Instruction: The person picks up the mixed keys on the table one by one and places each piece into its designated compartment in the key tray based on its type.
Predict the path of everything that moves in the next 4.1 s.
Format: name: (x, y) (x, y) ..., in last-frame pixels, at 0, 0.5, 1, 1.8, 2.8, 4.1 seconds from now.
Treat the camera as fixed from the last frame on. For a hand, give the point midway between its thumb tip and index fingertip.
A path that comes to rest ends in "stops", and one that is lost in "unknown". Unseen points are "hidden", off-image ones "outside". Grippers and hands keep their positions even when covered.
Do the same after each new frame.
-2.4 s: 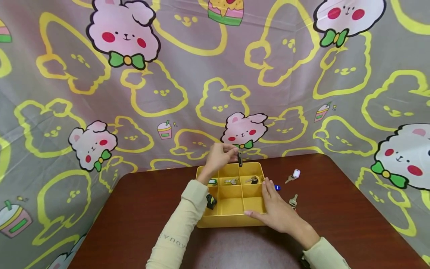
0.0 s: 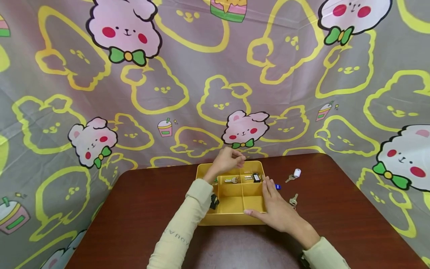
left hand: (245, 159) (239, 159) (231, 167) (215, 184) (203, 194) (204, 197)

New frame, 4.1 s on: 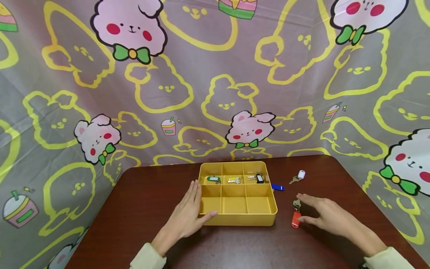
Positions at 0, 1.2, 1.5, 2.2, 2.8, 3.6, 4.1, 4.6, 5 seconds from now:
key with red tag: (296, 215) (297, 218) (298, 217) (295, 222) (298, 213) (294, 196) (288, 188) (276, 185) (270, 185)
right hand: (298, 209) (295, 213) (297, 213) (298, 215) (300, 205) (296, 189) (292, 180) (282, 174) (272, 173)

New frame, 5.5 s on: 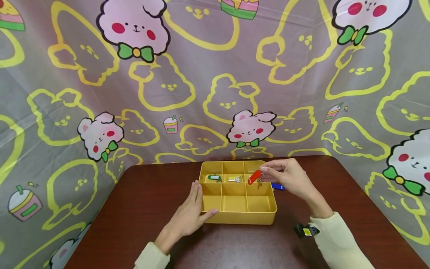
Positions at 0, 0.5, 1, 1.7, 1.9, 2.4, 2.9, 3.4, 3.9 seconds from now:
key with red tag: (255, 177) (244, 176) (234, 176) (219, 174) (216, 175) (211, 177) (208, 180) (207, 182) (207, 188)
right hand: (259, 171) (247, 169) (236, 167) (220, 167) (217, 167) (210, 168) (209, 173) (209, 177) (209, 184)

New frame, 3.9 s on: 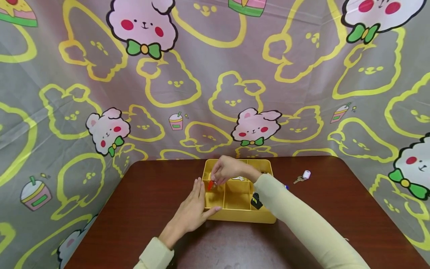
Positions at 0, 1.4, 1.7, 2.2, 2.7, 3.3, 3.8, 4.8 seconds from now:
key with red tag: (211, 185) (212, 199) stops
key with blue tag: (287, 187) (287, 187) (287, 187) (287, 187) (287, 187) (287, 187) (287, 187) (279, 182)
right hand: (212, 181) (231, 167) (243, 164) (263, 162) (280, 164) (280, 171) (277, 176) (273, 183)

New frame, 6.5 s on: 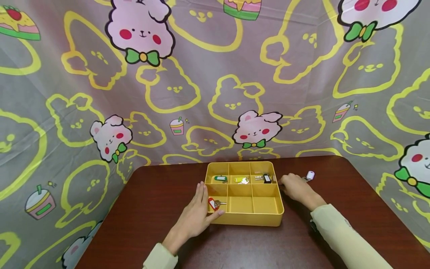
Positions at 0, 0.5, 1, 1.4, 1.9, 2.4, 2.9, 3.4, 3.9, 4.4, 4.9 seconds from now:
key with blue tag: (282, 187) (283, 189) (283, 189) (284, 189) (282, 188) (281, 177) (279, 169) (273, 168) (267, 169) (261, 172) (250, 180)
right hand: (281, 189) (283, 187) (283, 188) (285, 189) (284, 185) (283, 173) (283, 164) (279, 160) (271, 162) (265, 166) (253, 173)

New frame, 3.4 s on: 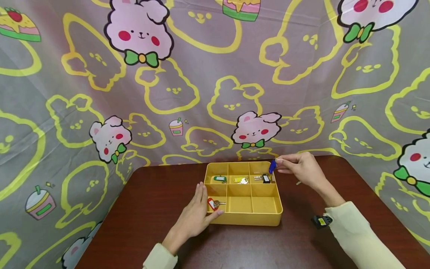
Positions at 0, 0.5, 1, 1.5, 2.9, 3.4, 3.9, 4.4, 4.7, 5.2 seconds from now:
key with blue tag: (272, 168) (266, 169) (260, 172) (249, 181) (239, 189) (235, 191) (232, 193) (240, 205) stops
right hand: (278, 161) (270, 163) (264, 166) (252, 173) (239, 183) (235, 186) (232, 188) (235, 186) (240, 183) (250, 176)

